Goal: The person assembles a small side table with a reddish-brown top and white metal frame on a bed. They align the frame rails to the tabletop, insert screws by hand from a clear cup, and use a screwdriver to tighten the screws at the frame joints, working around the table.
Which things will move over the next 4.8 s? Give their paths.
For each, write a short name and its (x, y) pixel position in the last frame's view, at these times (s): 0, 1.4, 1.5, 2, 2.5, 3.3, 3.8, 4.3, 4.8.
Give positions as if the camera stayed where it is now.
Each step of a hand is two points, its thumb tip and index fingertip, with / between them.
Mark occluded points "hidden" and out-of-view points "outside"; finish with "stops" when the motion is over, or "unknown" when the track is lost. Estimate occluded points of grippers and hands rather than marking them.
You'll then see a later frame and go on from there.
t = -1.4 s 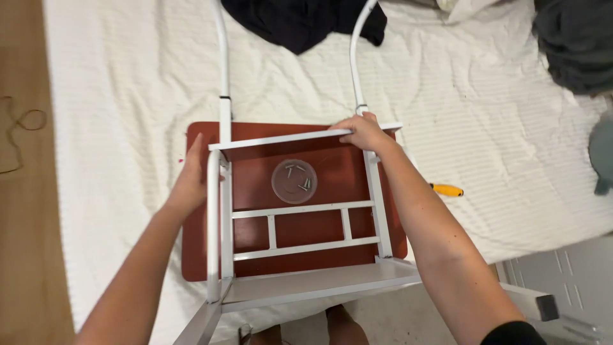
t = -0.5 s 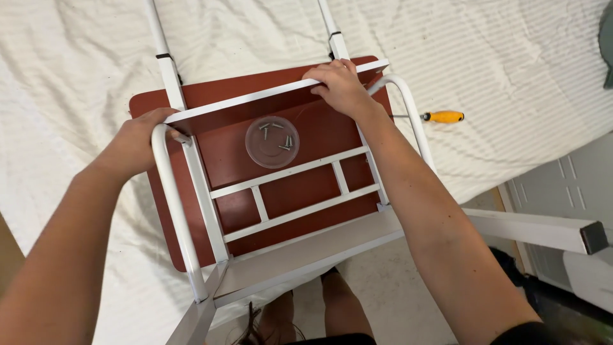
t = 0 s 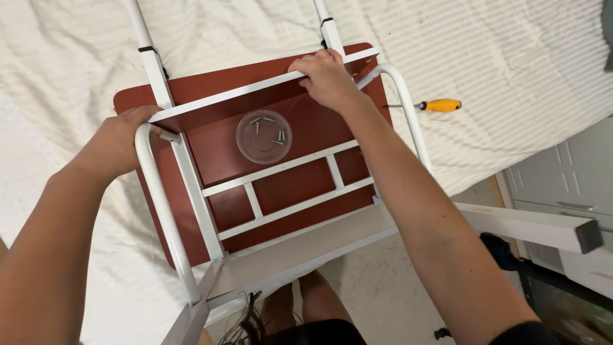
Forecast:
white-edged shelf board: (266, 92) (270, 87) (271, 85) (280, 83) (273, 89) (259, 91) (258, 95) (265, 92) (291, 87)
small silver screw: hidden hidden hidden (198, 127) (198, 144) (197, 176) (176, 158) (168, 153) (184, 139)
left hand: (166, 143)/(163, 115) (157, 131)/(167, 108) (164, 128)/(170, 109) (180, 106)/(183, 91) (180, 97)/(189, 101) (157, 125)/(155, 103) (151, 136)/(150, 117) (152, 141)/(149, 122) (174, 130)/(177, 106)
right hand: (305, 83)/(293, 74) (272, 125)/(260, 113) (267, 124)/(256, 111) (199, 127)/(206, 122) (200, 154)/(193, 141) (197, 180)/(192, 172) (171, 156)/(171, 157) (159, 150)/(160, 150) (177, 140)/(180, 138)

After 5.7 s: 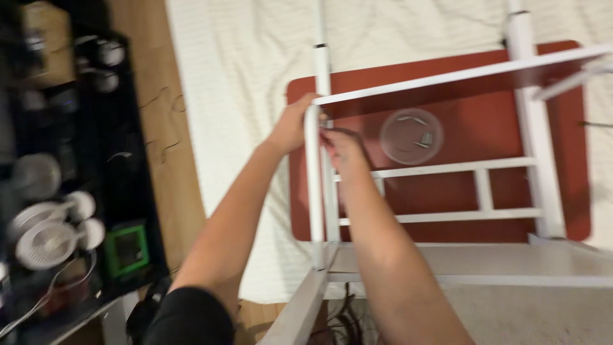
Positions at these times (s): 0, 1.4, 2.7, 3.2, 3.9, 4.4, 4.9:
white-edged shelf board: (462, 82) (437, 86) (427, 99) stops
small silver screw: (325, 127) (316, 132) stops
left hand: (323, 115)/(328, 97) (313, 129)/(325, 103) (302, 130)/(312, 110) (299, 130)/(309, 111) (301, 132)/(306, 111) (300, 127)/(309, 107) (301, 127)/(310, 107)
right hand: (318, 122)/(317, 120) (309, 124)/(305, 125) (307, 127)/(302, 133) (305, 131)/(298, 137) (307, 129)/(297, 130) stops

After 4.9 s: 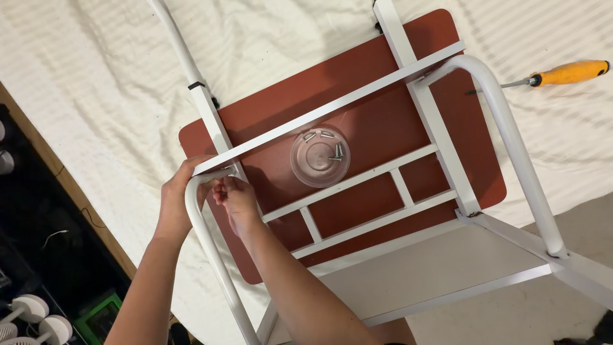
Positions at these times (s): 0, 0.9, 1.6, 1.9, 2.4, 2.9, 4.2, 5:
white-edged shelf board: (326, 109) (327, 110) (327, 108) (333, 104) (329, 105) (326, 109) (315, 116) (313, 115)
small silver screw: (230, 174) (228, 175) (227, 173) (229, 172) (227, 173) (225, 176) (219, 183) (219, 183)
left hand: (212, 181)/(211, 159) (211, 180)/(211, 158) (212, 178)/(210, 155) (217, 176)/(214, 154) (216, 177)/(214, 157) (214, 178)/(210, 157) (210, 179)/(203, 168) (211, 183)/(201, 170)
right hand: (224, 169)/(212, 176) (221, 176)/(216, 180) (223, 170)/(216, 174) (223, 170)/(220, 176) (223, 171)/(218, 176) (223, 174)/(216, 182) (271, 158)/(274, 156) (323, 146)/(323, 135)

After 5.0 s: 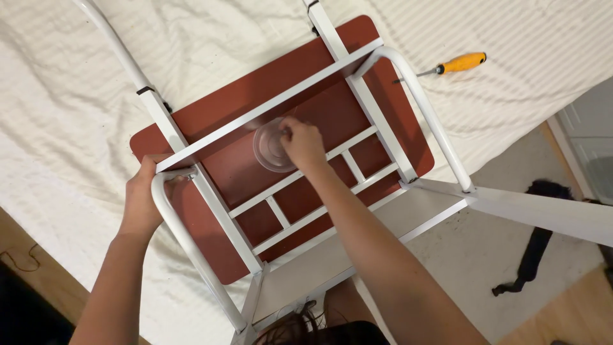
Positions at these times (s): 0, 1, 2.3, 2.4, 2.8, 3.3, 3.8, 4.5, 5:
small silver screw: hidden (184, 182) (175, 182) (175, 182) (175, 183) (175, 181) (174, 183) stops
left hand: (183, 176)/(172, 164) (172, 183)/(171, 163) (148, 166)/(166, 164) (147, 166)/(165, 164) (146, 166)/(165, 163) (143, 170)/(163, 167) stops
right hand: (285, 135)/(284, 125) (185, 191)/(188, 190) (168, 189)/(170, 188) (165, 189)/(164, 191) (167, 191)/(158, 199) (162, 191)/(159, 198) (169, 185)/(154, 195) (167, 195)/(165, 202) (170, 188)/(160, 190)

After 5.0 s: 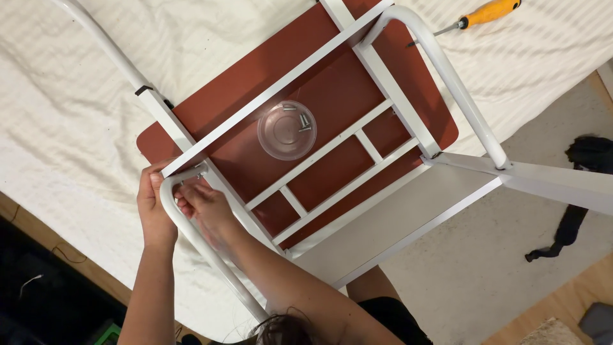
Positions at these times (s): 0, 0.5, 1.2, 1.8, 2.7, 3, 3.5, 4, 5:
white-edged shelf board: (279, 89) (278, 90) (279, 89) (275, 93) (260, 99) (263, 93) (262, 78) (264, 80) (265, 70)
left hand: (153, 172)/(176, 168) (153, 172)/(176, 168) (156, 170)/(176, 165) (143, 150)/(169, 145) (232, 108)/(231, 101) (265, 84)/(259, 79) (300, 67)/(302, 34) (298, 62)/(304, 35) (292, 63)/(301, 33)
right hand: (185, 186)/(175, 189) (181, 182)/(176, 199) (180, 188)/(180, 184) (175, 187)/(174, 196) (277, 125)/(273, 110) (299, 101)/(300, 98) (358, 42)/(357, 39) (356, 35)/(355, 34) (353, 37)/(355, 41)

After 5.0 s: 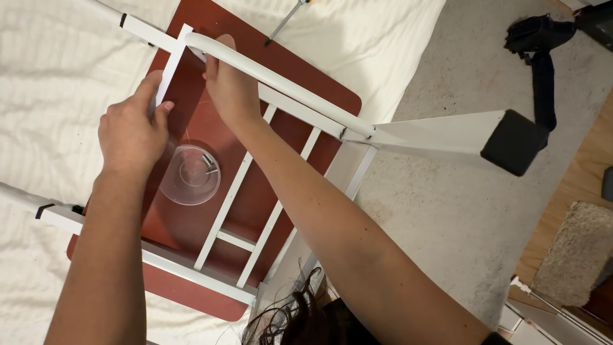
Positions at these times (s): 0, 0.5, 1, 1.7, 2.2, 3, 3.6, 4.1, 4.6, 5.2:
white-edged shelf board: (155, 123) (152, 123) (155, 124) (153, 124) (152, 123) (151, 122) (151, 152) (185, 150) (202, 145) (214, 144)
small silver screw: (205, 56) (204, 57) (204, 55) (212, 62) (204, 57) (202, 56) (222, 41) (243, 22) (246, 12) (244, 13)
left hand: (168, 106)/(160, 75) (167, 108)/(158, 77) (169, 106)/(158, 74) (168, 107)/(159, 75) (165, 107)/(158, 75) (164, 106)/(157, 76) (179, 97)/(171, 68) (194, 79)/(192, 46) (201, 73)/(201, 52) (203, 61)/(204, 59)
right hand: (211, 53)/(216, 55) (202, 63)/(212, 56) (207, 57)/(211, 53) (210, 54)/(213, 57) (206, 54)/(207, 58) (202, 53)/(207, 57) (220, 46)/(227, 39) (240, 26)/(245, 20) (245, 14)/(248, 7) (245, 5)/(252, 5)

